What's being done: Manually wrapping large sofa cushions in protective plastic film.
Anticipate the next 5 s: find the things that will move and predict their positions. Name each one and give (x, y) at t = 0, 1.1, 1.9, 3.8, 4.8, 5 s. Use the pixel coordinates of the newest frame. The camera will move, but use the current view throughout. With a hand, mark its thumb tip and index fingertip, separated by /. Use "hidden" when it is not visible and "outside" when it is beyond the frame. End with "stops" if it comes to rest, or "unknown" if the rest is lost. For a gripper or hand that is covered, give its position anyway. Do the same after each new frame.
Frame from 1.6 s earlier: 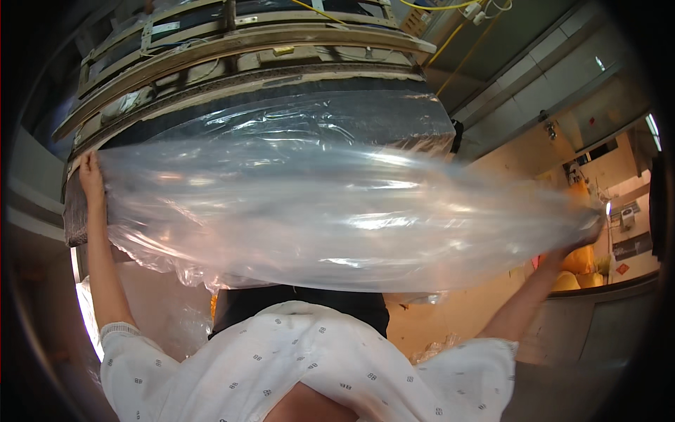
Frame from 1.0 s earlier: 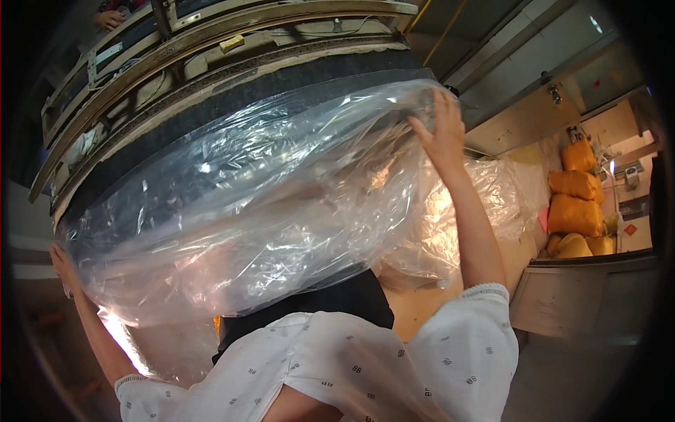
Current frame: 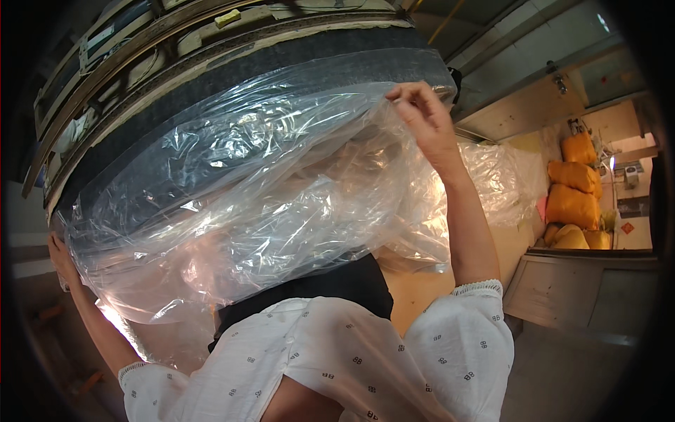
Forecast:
large clear plastic film cover: (253, 200) (258, 186) (217, 185) (254, 187) (323, 138) (270, 160)
left hand: (54, 236)/(51, 233) (44, 282)/(46, 273) (43, 241)/(43, 236) (50, 262)/(44, 259) (145, 151)/(139, 152) (85, 232)/(84, 230)
right hand: (393, 114)/(395, 101) (386, 58)/(388, 56) (417, 17)/(417, 13) (430, 184)/(419, 193) (507, 39)/(513, 30) (383, 107)/(382, 74)

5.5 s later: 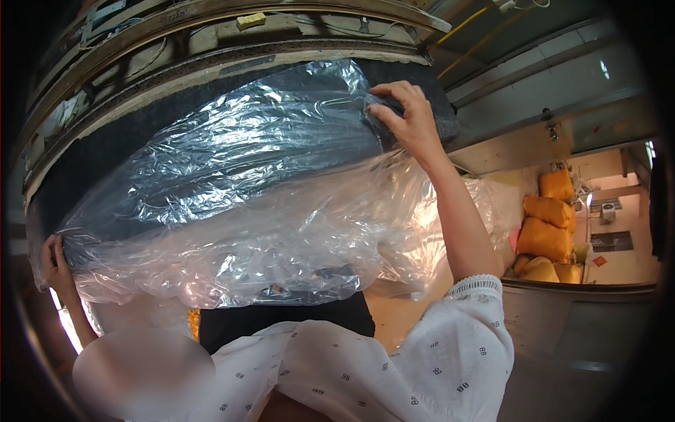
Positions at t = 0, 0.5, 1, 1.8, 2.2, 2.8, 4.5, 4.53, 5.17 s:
large clear plastic film cover: (248, 195) (248, 196) (251, 221) (203, 190) (205, 186) (199, 187) (228, 279) (219, 281) (306, 252)
left hand: (55, 243)/(54, 236) (52, 266)/(52, 261) (93, 332)/(92, 327) (41, 160)/(43, 157) (45, 156)/(44, 163) (33, 176)/(34, 174) (273, 312)/(287, 304) (264, 320)/(280, 314) (20, 209)/(24, 198)
right hand: (375, 109)/(381, 95) (341, 65)/(349, 64) (322, 70)/(328, 66) (344, 41)/(348, 41) (345, 39)/(361, 42) (342, 43)/(351, 52) (299, 279)/(284, 274) (287, 267)/(275, 266) (574, 211)/(575, 187)

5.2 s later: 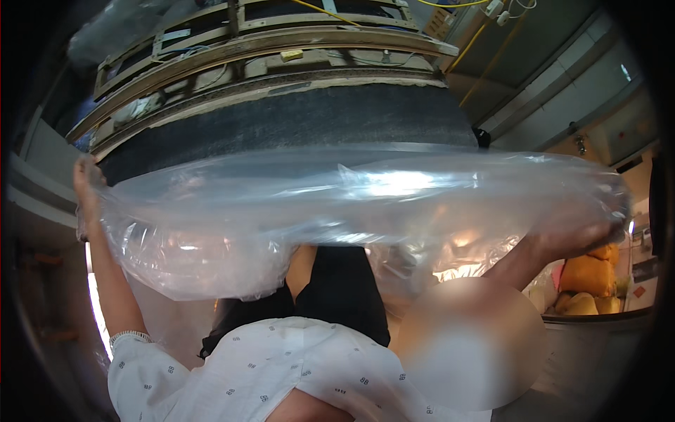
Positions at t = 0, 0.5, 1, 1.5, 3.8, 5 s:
large clear plastic film cover: (316, 200) (314, 182) (323, 188) (292, 207) (251, 231) (263, 240)
left hand: (86, 164)/(91, 158) (65, 220)/(63, 217) unknown
right hand: (590, 201)/(589, 177) (473, 121)/(481, 125) (463, 135)/(471, 129) (461, 110)/(464, 108) (437, 202)/(435, 195) (379, 265)/(377, 257)

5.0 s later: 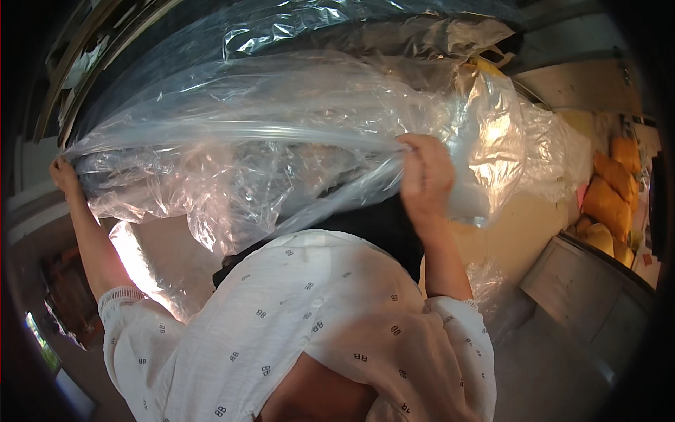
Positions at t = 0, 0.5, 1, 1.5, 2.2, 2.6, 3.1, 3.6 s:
large clear plastic film cover: (258, 142) (263, 127) (303, 107) (307, 84) (277, 114) (271, 112) (259, 109) (218, 101)
left hand: (59, 156)/(55, 158) (59, 155)/(56, 159) (61, 156)/(58, 159) (59, 188)/(58, 192) (56, 186)/(55, 189) (32, 221)/(34, 219) (55, 244)/(56, 239) (68, 144)/(70, 144)
right hand: (407, 155)/(403, 144) (365, 150)/(364, 112) (572, 154)/(572, 134) (456, 31)/(465, 8) (445, 43)/(441, 51) (433, 28)/(434, 30) outside outside

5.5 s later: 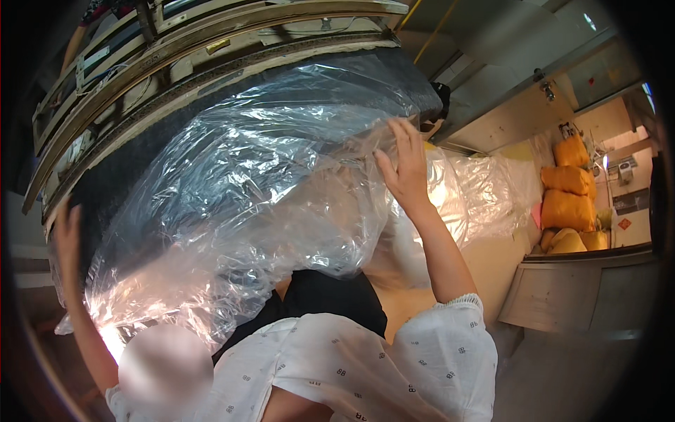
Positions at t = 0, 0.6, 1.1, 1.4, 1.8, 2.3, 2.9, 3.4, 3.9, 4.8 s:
large clear plastic film cover: hidden (249, 206) (264, 192) (257, 206) (255, 218) (211, 203) (206, 204) (207, 200) (259, 229) (290, 226)
left hand: (66, 227)/(59, 213) (133, 193)/(127, 188) (122, 200)/(121, 203) (102, 255)/(98, 260) (117, 288)/(116, 284) (62, 192)/(65, 190) (68, 170)/(65, 185) (62, 182)/(65, 187) (212, 295)/(202, 279) (193, 244)/(180, 232)

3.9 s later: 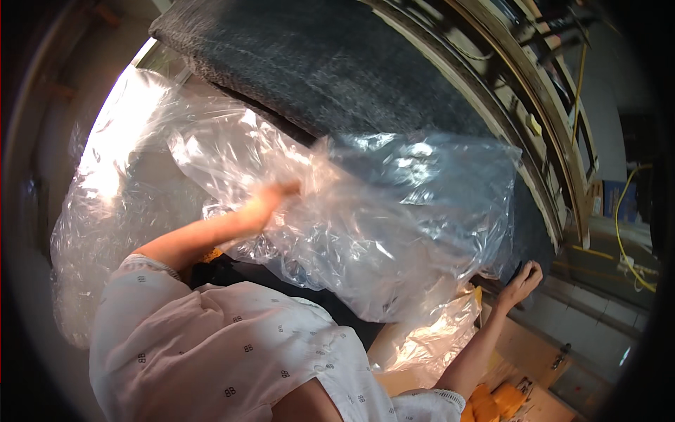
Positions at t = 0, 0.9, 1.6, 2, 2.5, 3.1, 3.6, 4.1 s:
large clear plastic film cover: (359, 216) (380, 248) (343, 228) (129, 172) (150, 184) hidden hidden hidden
left hand: (284, 213)/(295, 195) (327, 170)/(333, 151) (286, 150)/(282, 126) unknown
right hand: (530, 266)/(533, 264) (529, 266)/(531, 267) (528, 256)/(529, 258) (528, 252)/(531, 251) (530, 255)/(533, 253) stops

